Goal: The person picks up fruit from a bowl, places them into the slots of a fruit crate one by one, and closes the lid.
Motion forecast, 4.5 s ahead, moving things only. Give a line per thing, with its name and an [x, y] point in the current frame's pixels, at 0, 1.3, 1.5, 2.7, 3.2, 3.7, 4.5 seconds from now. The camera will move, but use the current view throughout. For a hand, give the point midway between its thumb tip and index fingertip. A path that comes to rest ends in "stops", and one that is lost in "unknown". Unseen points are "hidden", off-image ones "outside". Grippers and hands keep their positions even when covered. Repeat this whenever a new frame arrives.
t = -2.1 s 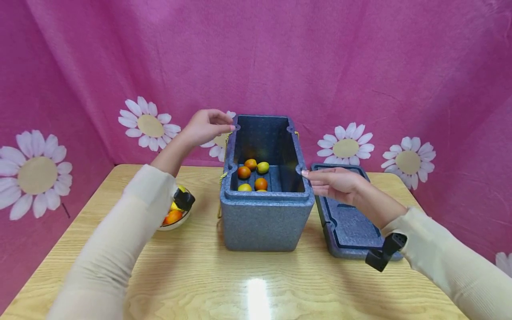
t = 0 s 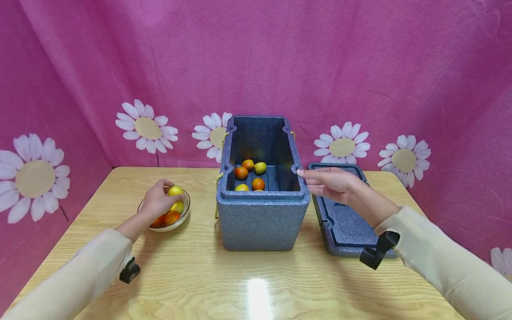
yellow-green lemon: [175, 193] [182, 189] [186, 188] [196, 176] [199, 165] [211, 142] [249, 121]
left hand: [185, 189] [192, 186] [195, 185] [207, 174] [210, 164] [220, 143] [256, 122]

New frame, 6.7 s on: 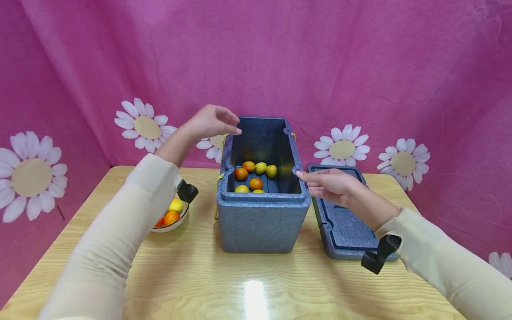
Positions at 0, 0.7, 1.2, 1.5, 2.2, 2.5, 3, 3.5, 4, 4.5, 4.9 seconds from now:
orange tangerine: [171, 218] [171, 218] [171, 218] [171, 218] [170, 216] [171, 216] [170, 217] [170, 210] [177, 198] [189, 181] [201, 164]

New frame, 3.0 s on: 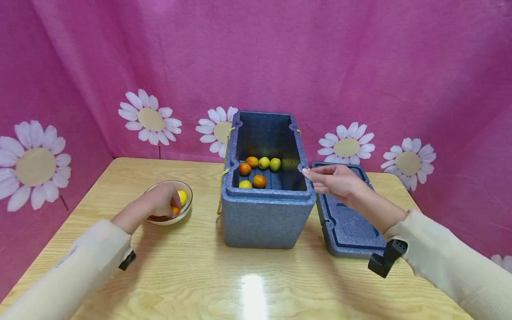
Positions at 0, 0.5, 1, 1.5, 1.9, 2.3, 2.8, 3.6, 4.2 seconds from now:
orange tangerine: [174, 211] [173, 204] [181, 192] [194, 175] [206, 159] [210, 155] [211, 149] [251, 130] [272, 119]
left hand: [184, 210] [185, 201] [191, 189] [202, 172] [213, 156] [217, 152] [219, 145] [255, 127] [276, 118]

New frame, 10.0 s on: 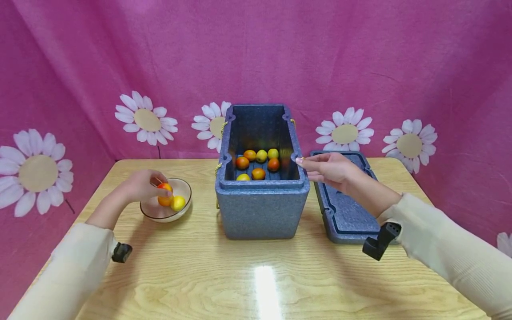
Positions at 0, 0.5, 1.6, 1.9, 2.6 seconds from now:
red-orange peach: [164, 189] [167, 175] [194, 153] [200, 146] [218, 127]
left hand: [177, 189] [179, 175] [204, 155] [210, 148] [226, 130]

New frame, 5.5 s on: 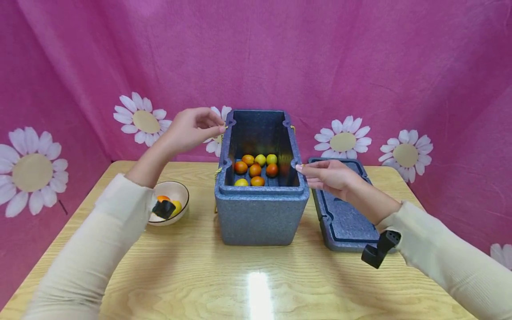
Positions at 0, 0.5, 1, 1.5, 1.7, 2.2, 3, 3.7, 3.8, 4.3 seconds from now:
yellow lemon: [176, 208] [176, 208] [176, 208] [170, 208] [169, 209] [166, 207] [171, 201] [193, 185] [194, 182] [200, 166]
left hand: [228, 130] [194, 168] [183, 195] [184, 208] [182, 209] [178, 204] [184, 197] [204, 181] [205, 178] [211, 165]

